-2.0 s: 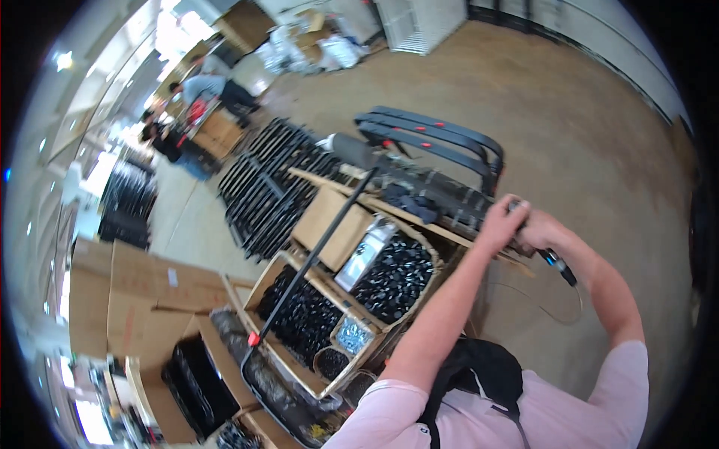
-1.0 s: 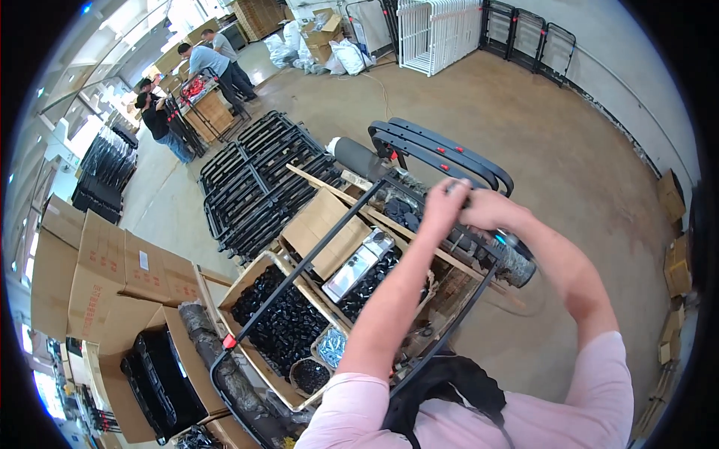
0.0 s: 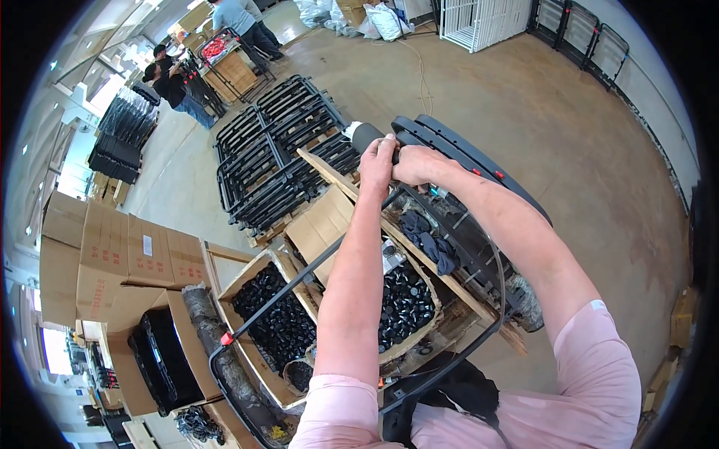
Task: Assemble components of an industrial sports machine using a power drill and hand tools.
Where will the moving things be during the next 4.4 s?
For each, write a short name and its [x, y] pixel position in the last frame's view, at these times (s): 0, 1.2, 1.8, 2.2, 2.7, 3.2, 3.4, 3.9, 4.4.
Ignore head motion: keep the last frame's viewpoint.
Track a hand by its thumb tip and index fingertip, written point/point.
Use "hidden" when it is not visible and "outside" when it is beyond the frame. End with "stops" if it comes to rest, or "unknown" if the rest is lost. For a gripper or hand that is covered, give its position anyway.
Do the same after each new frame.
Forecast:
black pneumatic drill: [395, 157] [393, 153] [287, 370] [270, 367] [269, 366] stops
left hand: [390, 135]/[398, 145] [359, 252]/[364, 250] [270, 360]/[283, 359] [258, 356]/[264, 359] stops
right hand: [403, 174]/[412, 185] [390, 166]/[395, 170] [305, 384]/[286, 365] [285, 379]/[268, 360] [281, 379]/[268, 361] [278, 377]/[263, 355] [278, 377]/[263, 352] [277, 374]/[265, 353] [278, 375]/[265, 360]

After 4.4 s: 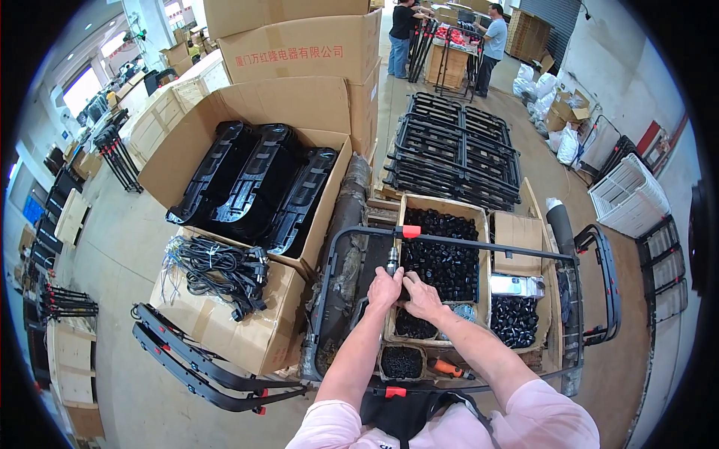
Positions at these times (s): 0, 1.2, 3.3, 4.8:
black pneumatic drill: [399, 282] [408, 290] [415, 281] [402, 392]
left hand: [401, 269]/[383, 276] [412, 278]/[394, 281] [418, 269]/[398, 269] [404, 380]/[390, 378]
right hand: [400, 303]/[403, 280] [412, 311]/[420, 283] [415, 304]/[417, 280] [408, 413]/[408, 392]

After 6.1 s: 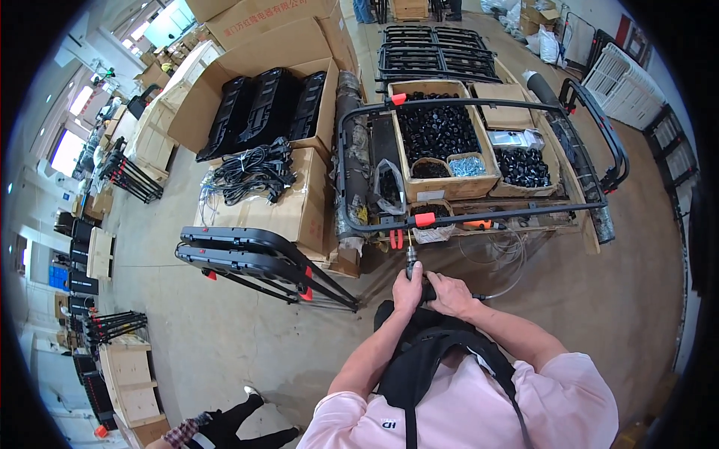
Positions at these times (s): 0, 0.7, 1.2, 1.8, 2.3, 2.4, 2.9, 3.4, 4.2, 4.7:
left hand: [417, 264]/[414, 277] [416, 258]/[410, 269] [415, 252]/[409, 264] [415, 258]/[408, 268] [424, 263]/[419, 275] [426, 262]/[422, 274] [428, 260]/[423, 271] [428, 255]/[421, 267] [426, 254]/[418, 265] [430, 261]/[423, 272]
right hand: [431, 304]/[431, 275] [429, 297]/[430, 266] [428, 294]/[428, 267] [427, 300]/[428, 281] [435, 306]/[436, 283] [437, 304]/[439, 279] [439, 301]/[443, 271] [439, 297]/[444, 265] [439, 294]/[439, 277] [440, 301]/[441, 283]

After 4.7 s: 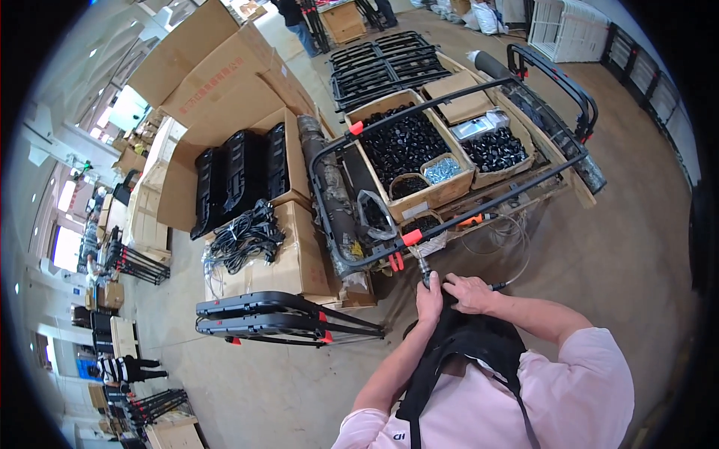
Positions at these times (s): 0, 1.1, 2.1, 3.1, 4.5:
black pneumatic drill: [440, 292] [540, 189] hidden hidden [539, 196]
black threaded leveling foot: hidden hidden [485, 132] [502, 83] [503, 82]
black threaded leveling foot: hidden hidden [492, 160] [537, 144] [584, 163]
left hand: [433, 273]/[431, 285] [480, 178]/[477, 174] [485, 128]/[488, 133] [501, 83]/[502, 79] [505, 83]/[505, 79]
right hand: [454, 308]/[449, 291] [538, 208]/[542, 196] [493, 167]/[494, 167] [539, 150]/[535, 145] [583, 167]/[584, 162]

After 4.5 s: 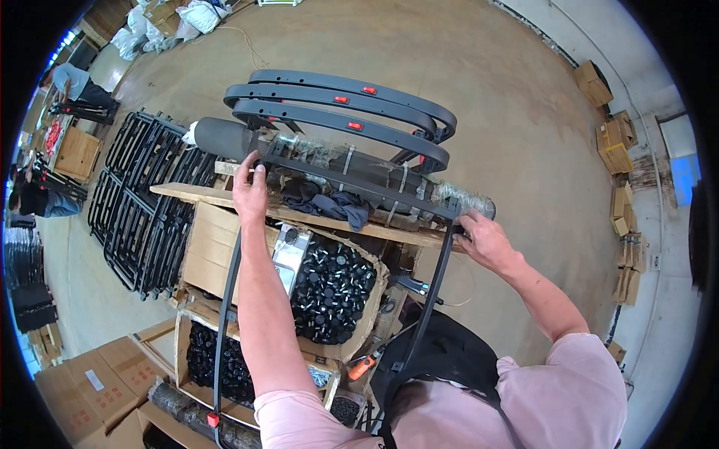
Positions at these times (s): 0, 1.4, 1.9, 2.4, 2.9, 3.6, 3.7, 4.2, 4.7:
left hand: [260, 167]/[257, 155] [267, 163]/[261, 156] [266, 164]/[259, 157] [269, 163]/[261, 154] [270, 160]/[259, 153] [272, 161]/[263, 153] [269, 164]/[260, 152] [268, 168]/[236, 160] [276, 162]/[262, 153]
right hand: [461, 239]/[459, 224] [456, 227]/[462, 211] [459, 232]/[466, 217] [456, 226]/[481, 226] [453, 224]/[473, 220] [468, 229]/[473, 221] [464, 229]/[476, 223] [453, 225]/[472, 226] [454, 227]/[474, 223]

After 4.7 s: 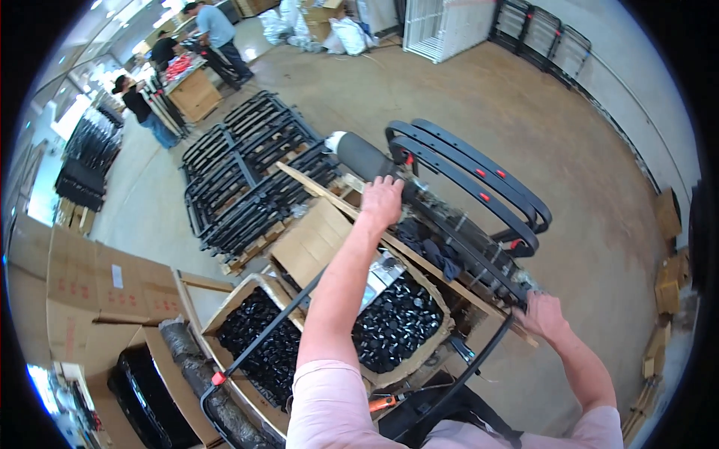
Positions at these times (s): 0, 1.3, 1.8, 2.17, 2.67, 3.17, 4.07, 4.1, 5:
black tubular frame with red clips: [365, 342] [365, 342] [365, 342] [365, 342] [365, 342] [365, 342] [365, 342] [365, 342] [354, 373]
left hand: [403, 199]/[394, 187] [402, 200]/[388, 182] [399, 195]/[390, 179] [395, 200]/[389, 184] [406, 198]/[388, 185] [398, 199]/[385, 187] [402, 195]/[394, 189] [400, 193]/[393, 188] [362, 447]/[359, 445]
right hand: [519, 308]/[534, 311] [530, 318]/[532, 314] [521, 309]/[532, 308] [519, 315]/[531, 307] [516, 314]/[529, 308] [516, 313]/[528, 305] [517, 307]/[529, 313] [516, 307]/[528, 314] [392, 195]/[392, 193]

